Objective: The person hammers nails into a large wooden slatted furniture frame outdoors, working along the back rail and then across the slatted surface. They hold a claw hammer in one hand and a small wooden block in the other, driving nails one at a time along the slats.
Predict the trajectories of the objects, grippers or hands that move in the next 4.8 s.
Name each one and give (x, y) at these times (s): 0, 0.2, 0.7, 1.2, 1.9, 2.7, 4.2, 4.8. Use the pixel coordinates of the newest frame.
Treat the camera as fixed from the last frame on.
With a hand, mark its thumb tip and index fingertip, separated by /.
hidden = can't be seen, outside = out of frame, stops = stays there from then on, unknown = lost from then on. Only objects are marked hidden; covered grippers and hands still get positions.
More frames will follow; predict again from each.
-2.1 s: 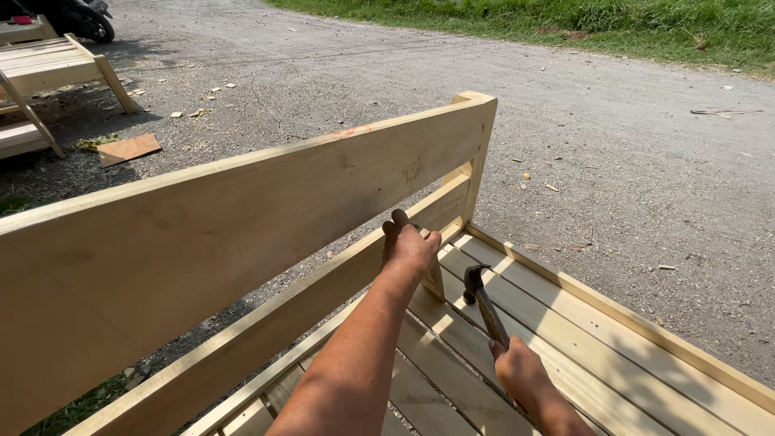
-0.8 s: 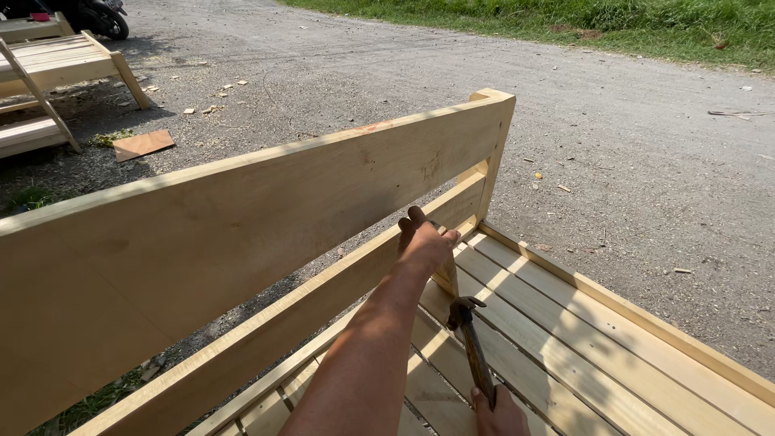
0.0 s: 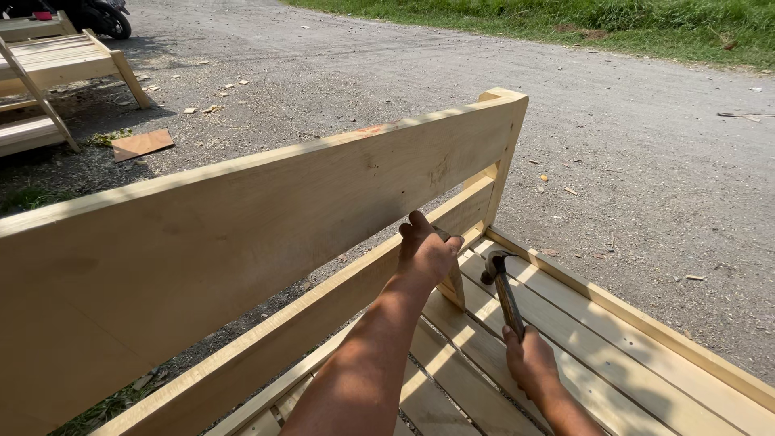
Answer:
claw hammer with wooden handle: (507, 300) (510, 263) (506, 248) (505, 253) (504, 263) (491, 277) (479, 293) (490, 277)
left hand: (460, 239)/(421, 222) (464, 238)/(424, 218) (475, 235)/(433, 216) (478, 233)/(437, 217) (477, 235)/(436, 217) (467, 239)/(426, 224) (464, 238)/(425, 223) (461, 239)/(424, 228)
right hand: (507, 329)/(513, 349) (503, 291)/(512, 305) (499, 278)/(508, 293) (501, 282)/(509, 288) (508, 279)/(520, 296) (496, 298)/(512, 313) (479, 306)/(493, 316) (490, 302)/(501, 312)

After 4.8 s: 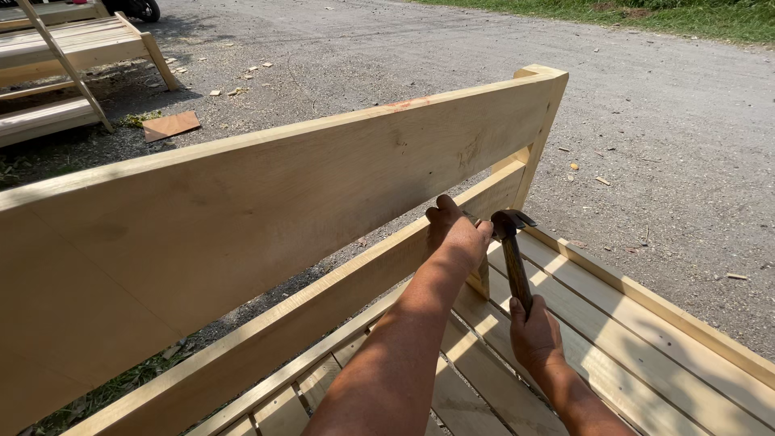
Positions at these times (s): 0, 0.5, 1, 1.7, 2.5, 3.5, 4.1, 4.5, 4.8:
claw hammer with wooden handle: (515, 266) (501, 284) (495, 278) (508, 258) (509, 250) (507, 293) stops
tapered wooden wedge block: (480, 270) (478, 273) (474, 275) (474, 273) (473, 273) (431, 276) (458, 262) (437, 324) (373, 347)
left hand: (487, 226)/(448, 213) (482, 230)/(443, 216) (473, 239)/(438, 224) (475, 239)/(437, 225) (474, 240)/(435, 230) (446, 230)/(424, 206) (477, 227)/(454, 202) (427, 285)/(416, 276) (438, 327)/(441, 310)
right hand: (514, 292)/(525, 303) (504, 304)/(518, 309) (503, 298)/(517, 311) (510, 285)/(524, 297) (510, 277)/(522, 291) (510, 322)/(526, 333) stops

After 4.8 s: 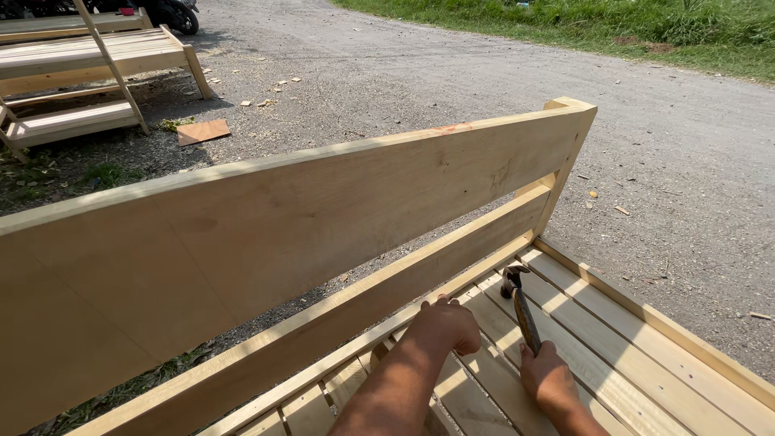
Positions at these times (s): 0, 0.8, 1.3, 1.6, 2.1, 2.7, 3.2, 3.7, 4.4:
claw hammer with wooden handle: (524, 315) (520, 291) (502, 302) (493, 305) (513, 303) (492, 320) (487, 321) (465, 328) (439, 366)
left hand: (455, 341)/(458, 326) (476, 388)/(475, 360) (475, 387)/(475, 355) (474, 390)/(477, 355) (475, 388)/(476, 355) (475, 383)/(476, 353) (471, 389)/(477, 355) (434, 376)/(430, 359) (403, 386)/(379, 346)
right hand: (523, 345)/(540, 356) (526, 316)/(536, 328) (506, 336)/(516, 347) (496, 332)/(508, 347) (510, 338)/(516, 347) (491, 337)/(508, 349) (496, 348)/(507, 367) (476, 360)/(489, 374) (430, 388)/(434, 411)

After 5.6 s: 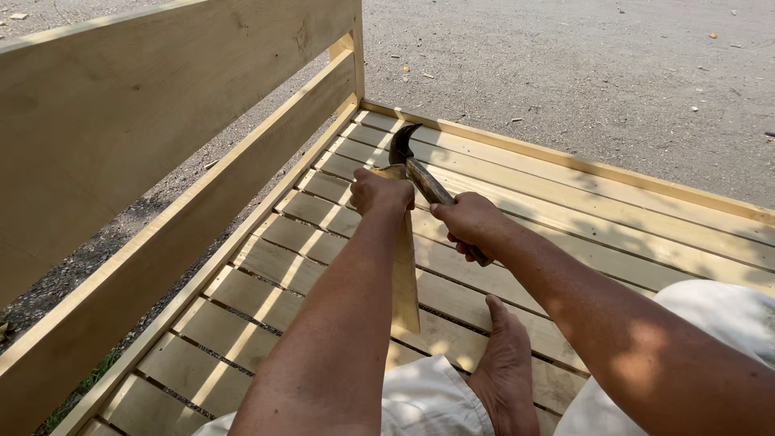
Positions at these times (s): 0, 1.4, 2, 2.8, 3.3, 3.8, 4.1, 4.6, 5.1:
claw hammer with wooden handle: (429, 185) (768, 242) outside outside hidden hidden hidden hidden hidden
tapered wooden wedge block: (404, 254) (644, 282) outside outside hidden hidden hidden hidden hidden
left hand: (411, 200)/(369, 181) (753, 236)/(708, 195) outside outside unknown
right hand: (431, 206)/(447, 226) (724, 277)/(715, 305) outside outside unknown

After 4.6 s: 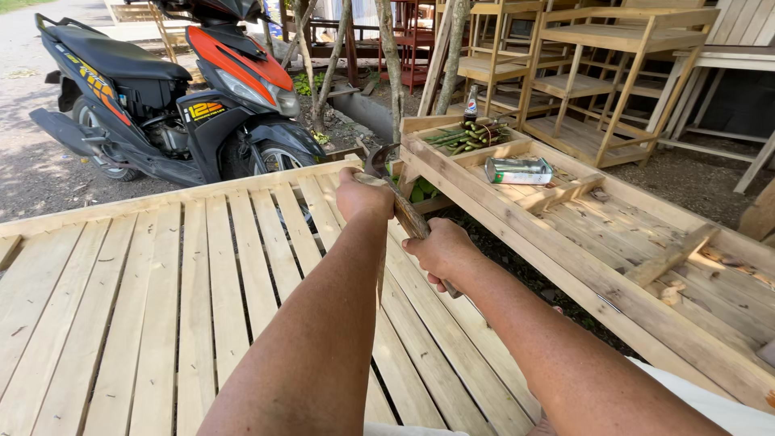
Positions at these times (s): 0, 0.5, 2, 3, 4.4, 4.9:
claw hammer with wooden handle: (407, 214) (325, 232) (439, 257) (447, 258) (441, 204) (447, 194)
tapered wooden wedge block: (381, 242) (309, 264) (418, 255) (415, 223) (414, 244) (415, 246)
left hand: (387, 191)/(360, 176) (310, 230)/(283, 206) (421, 237)/(405, 214) (424, 227)/(405, 198) (426, 241)/(403, 217) (428, 249)/(405, 224)
right hand: (403, 243)/(417, 245) (333, 262)/(349, 260) (441, 280)/(451, 285) (450, 281)/(456, 286) (449, 238)/(462, 242) (453, 234)/(466, 237)

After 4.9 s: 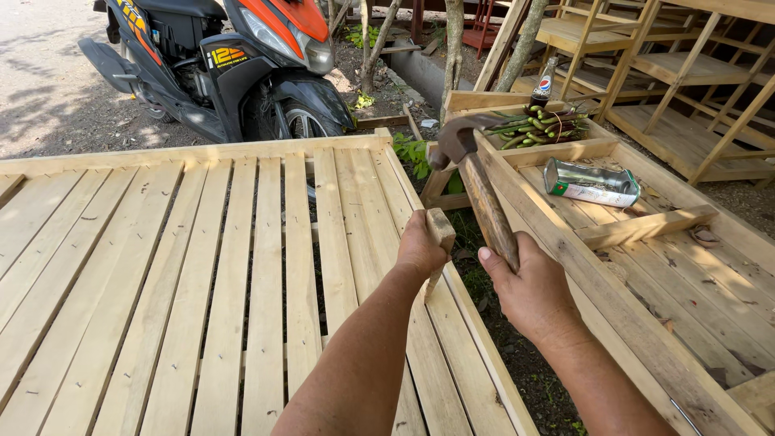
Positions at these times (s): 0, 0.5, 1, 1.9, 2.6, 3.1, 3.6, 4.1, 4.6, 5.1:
claw hammer with wooden handle: (486, 202) (476, 206) (461, 252) (475, 256) (466, 255) (467, 259) (513, 168) (461, 260) (472, 252) (471, 244)
tapered wooden wedge block: (438, 249) (440, 251) (435, 257) (444, 258) (434, 256) (435, 263) stops
left hand: (453, 256)/(432, 222) (451, 260)/(430, 224) (450, 259)/(427, 226) (464, 274)/(435, 238) (452, 277)/(429, 240) (454, 281)/(431, 246) (450, 281)/(427, 243) (449, 274)/(420, 238) (400, 297)/(406, 265) (403, 292)/(396, 252)
right hand: (483, 255)/(500, 259) (477, 252)/(496, 260) (467, 293)/(484, 285) (477, 294)/(491, 298) (466, 289)/(485, 288) (466, 286)/(483, 288) (496, 223)/(513, 226) (464, 293)/(479, 291) (469, 282)/(481, 288) (472, 255)/(489, 261)

